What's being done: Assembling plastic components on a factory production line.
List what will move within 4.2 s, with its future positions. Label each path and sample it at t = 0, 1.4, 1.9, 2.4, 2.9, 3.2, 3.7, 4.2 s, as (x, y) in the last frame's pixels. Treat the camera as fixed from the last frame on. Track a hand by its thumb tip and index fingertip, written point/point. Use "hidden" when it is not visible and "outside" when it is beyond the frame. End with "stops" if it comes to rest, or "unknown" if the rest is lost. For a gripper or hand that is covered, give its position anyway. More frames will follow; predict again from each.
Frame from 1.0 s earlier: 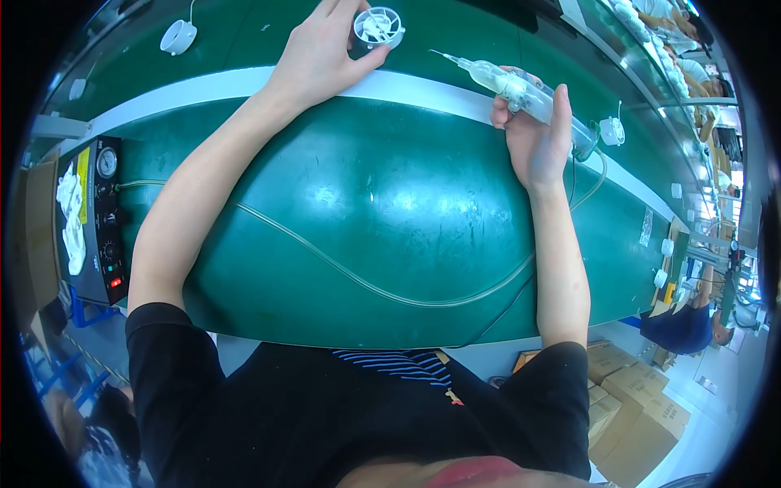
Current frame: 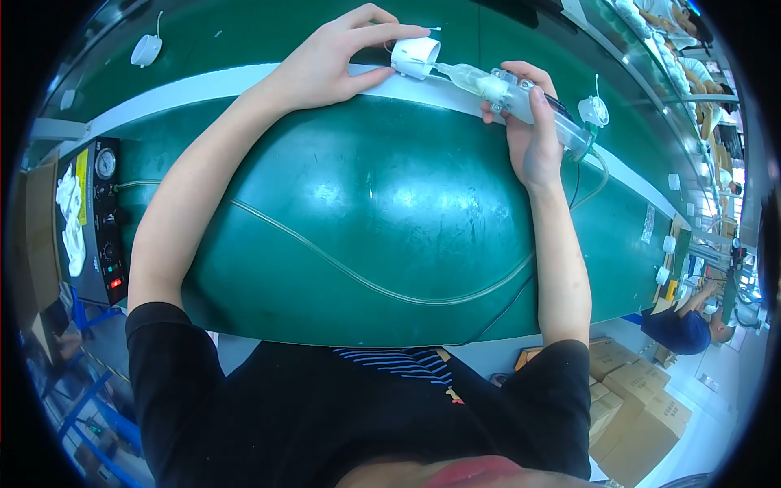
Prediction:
clear glue dispensing syringe: (519, 99) (512, 104) (512, 102) (562, 88) (554, 82) (550, 88) stops
white round plastic housing with wire: (415, 56) (399, 65) (399, 59) (358, 15) (295, 13) stops
white round plastic housing with wire: (593, 111) (593, 111) (593, 111) (593, 111) (593, 111) (425, 58) (390, 48) (385, 42)
left hand: (384, 72)/(412, 32) (397, 94)/(417, 43) (394, 85)/(410, 36) (363, 26)/outside (383, 59)/(408, 29) (399, 89)/(435, 50) (381, 42)/(400, 22) (392, 55)/(398, 41)
right hand: (540, 86)/(506, 63) (502, 98)/(499, 73) (506, 95)/(500, 70) (602, 93)/(572, 62) (590, 84)/(534, 60) (588, 87)/(531, 66) (595, 90)/(527, 68) (589, 87)/(522, 71)

